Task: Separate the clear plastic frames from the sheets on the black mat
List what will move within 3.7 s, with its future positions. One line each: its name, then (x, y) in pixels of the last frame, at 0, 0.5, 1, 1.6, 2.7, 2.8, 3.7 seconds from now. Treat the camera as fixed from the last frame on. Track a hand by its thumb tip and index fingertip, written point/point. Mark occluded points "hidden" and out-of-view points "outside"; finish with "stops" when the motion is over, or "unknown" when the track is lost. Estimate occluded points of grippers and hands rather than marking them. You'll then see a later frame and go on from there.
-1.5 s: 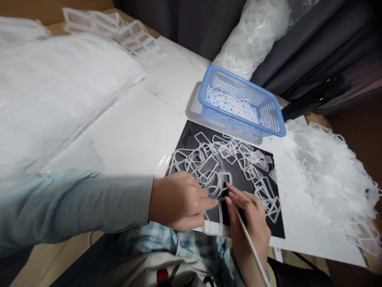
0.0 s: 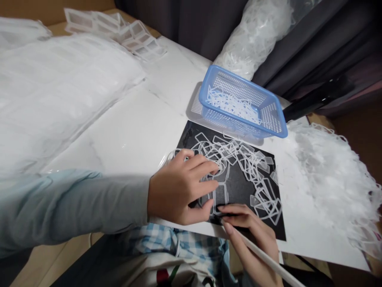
white pen-like tool: (263, 255) (260, 254) (242, 252) (304, 260) (286, 234) (288, 234) (275, 220)
clear plastic sheet of frames: (216, 182) (215, 181) (215, 181) (218, 190) hidden hidden hidden
left hand: (210, 195)/(213, 189) (205, 217)/(201, 218) (204, 220)/(198, 220) (205, 214)/(218, 221) unknown
right hand: (229, 224)/(227, 229) (228, 225)/(226, 231) (228, 222)/(224, 215) (265, 210)/(262, 208) (269, 216)/(252, 209) (271, 215)/(254, 207) (263, 208)/(249, 204)

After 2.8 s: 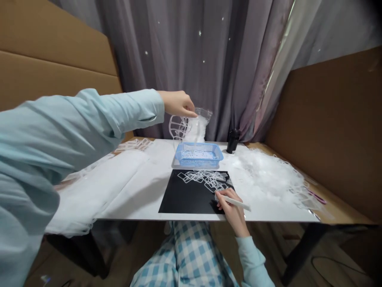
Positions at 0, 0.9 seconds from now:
left hand: (201, 114)/(190, 110) (248, 113)/(253, 107)

